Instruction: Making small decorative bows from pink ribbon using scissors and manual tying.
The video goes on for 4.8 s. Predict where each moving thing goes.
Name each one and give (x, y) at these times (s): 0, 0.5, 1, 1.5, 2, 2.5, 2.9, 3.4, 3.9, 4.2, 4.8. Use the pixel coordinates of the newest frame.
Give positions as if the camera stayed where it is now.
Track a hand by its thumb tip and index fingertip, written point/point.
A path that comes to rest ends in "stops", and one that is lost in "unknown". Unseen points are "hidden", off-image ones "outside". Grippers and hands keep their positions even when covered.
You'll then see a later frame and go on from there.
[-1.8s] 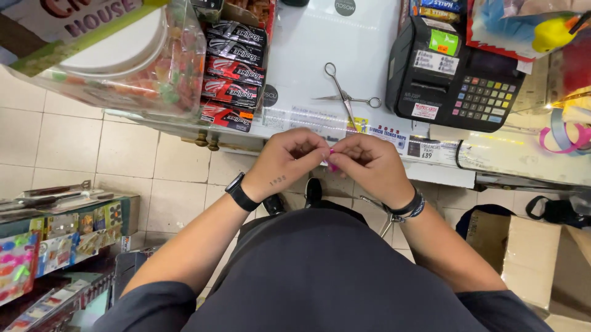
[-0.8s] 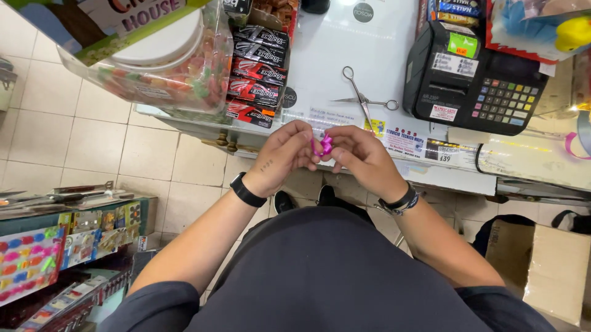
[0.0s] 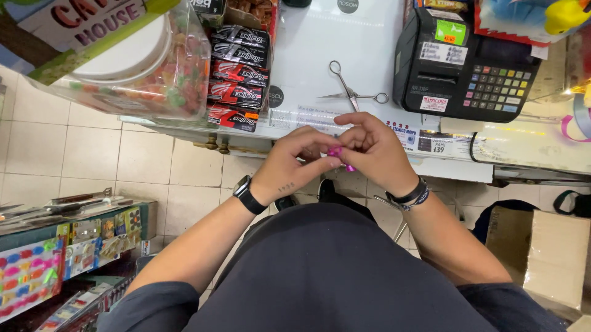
curled pink ribbon: (339, 156) (333, 152) (328, 156) (328, 151) (327, 145) (340, 129) (379, 135) (462, 147) (556, 200) outside outside
left hand: (339, 161)/(340, 143) (324, 137)/(330, 133) (328, 145)/(325, 133) (318, 145)/(320, 139) (312, 125)/(320, 130) (325, 113)/(330, 119) (352, 107)/(354, 112) (458, 122)/(460, 127) (585, 178)/(581, 181) outside (584, 255)/(578, 255)
right hand: (337, 154)/(336, 121) (330, 163)/(331, 146) (329, 140)/(323, 136) (324, 143)/(324, 140) (326, 193)/(330, 192) (342, 142)/(338, 117) (392, 146)/(393, 127) (512, 172)/(503, 164) outside outside outside

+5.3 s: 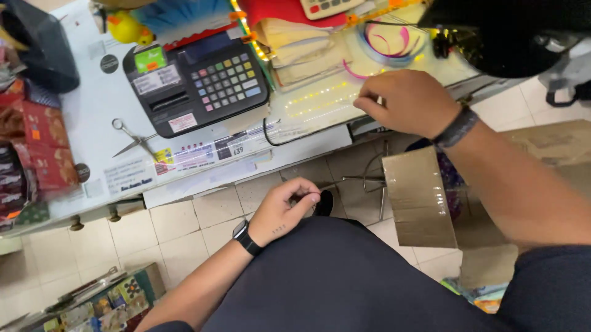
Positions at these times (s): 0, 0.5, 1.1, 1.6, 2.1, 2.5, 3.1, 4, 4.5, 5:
metal scissors: (139, 140) (139, 140) (139, 140) (139, 140) (139, 140) (139, 140) (139, 140) (116, 176) (97, 186) (109, 172)
pink ribbon piece: (356, 74) (348, 66) (365, 53) (322, 112) (229, 166) (166, 240) (107, 176) (103, 171) (94, 181) (95, 184)
thin pink ribbon strip: hidden hidden hidden hidden hidden (91, 128) (93, 112) stops
left hand: (317, 195)/(319, 194) (269, 199)/(272, 199) (295, 178)/(297, 177) (290, 127)/(295, 117) (222, 143)/(228, 144) (76, 138)/(83, 136) (109, 184)/(118, 179) (94, 185)/(101, 182) (99, 186)/(104, 186) (97, 190)/(102, 189)
right hand: (364, 101)/(367, 101) (355, 72)/(360, 69) (359, 62)/(365, 56) (326, 109)/(325, 95) (235, 182)/(233, 178) (181, 221)/(194, 222) (106, 162)/(108, 155) (111, 181)/(125, 180) (100, 177)/(110, 195) (102, 177)/(123, 187)

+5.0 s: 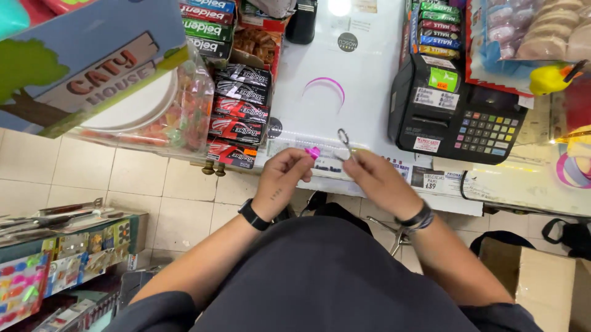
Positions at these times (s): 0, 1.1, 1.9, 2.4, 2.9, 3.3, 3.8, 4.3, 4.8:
metal scissors: (354, 155) (354, 168) (362, 174) (345, 165) (357, 164) (345, 163) (343, 156) (370, 153) (344, 153)
pink ribbon piece: (312, 152) (318, 167) (340, 183) (343, 151) (342, 163) (324, 141) (332, 147) (347, 145) (321, 140)
left hand: (309, 159)/(312, 160) (316, 163)/(320, 162) (335, 182)/(340, 177) (332, 163)/(334, 159) (329, 164)/(334, 164) (326, 153)/(327, 150) (331, 158)/(333, 154) (321, 145)/(322, 144) (322, 152)/(324, 148)
right hand: (346, 156)/(346, 172) (332, 182)/(337, 168) (345, 186)/(341, 181) (352, 157)/(336, 171) (361, 155)/(353, 183) (342, 164)/(337, 177) (340, 155)/(340, 176) (382, 139)/(370, 168) (331, 152)/(338, 170)

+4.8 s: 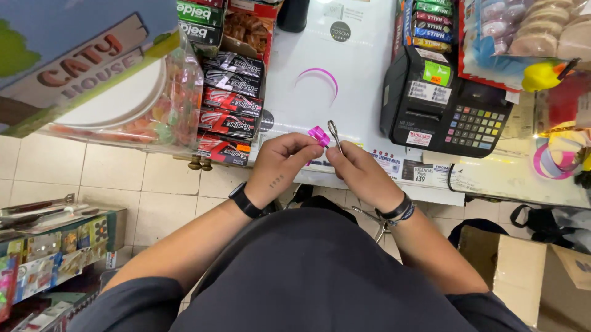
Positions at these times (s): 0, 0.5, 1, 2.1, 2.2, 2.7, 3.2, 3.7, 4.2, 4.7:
metal scissors: (341, 150) (377, 128) (352, 144) (341, 149) (339, 145) (335, 136) stops
pink ribbon piece: (319, 136) (337, 137) (328, 129) (317, 144) (314, 145) (316, 150) (329, 168) (359, 197) (439, 292) outside
left hand: (320, 149)/(321, 145) (322, 137)/(324, 134) (331, 140)/(333, 137) (324, 154)/(324, 147) (321, 155)/(320, 146) (310, 154)/(317, 151) (330, 168)/(332, 167) (360, 201)/(359, 195) (442, 301)/(434, 292) outside/(449, 327)
right hand: (329, 149)/(335, 168) (416, 133)/(374, 156) (339, 141)/(346, 162) (333, 156)/(336, 137) (329, 150)/(335, 135) (330, 161)/(327, 143) (334, 182)/(336, 162) (374, 217)/(370, 208) (462, 297)/(462, 293) outside

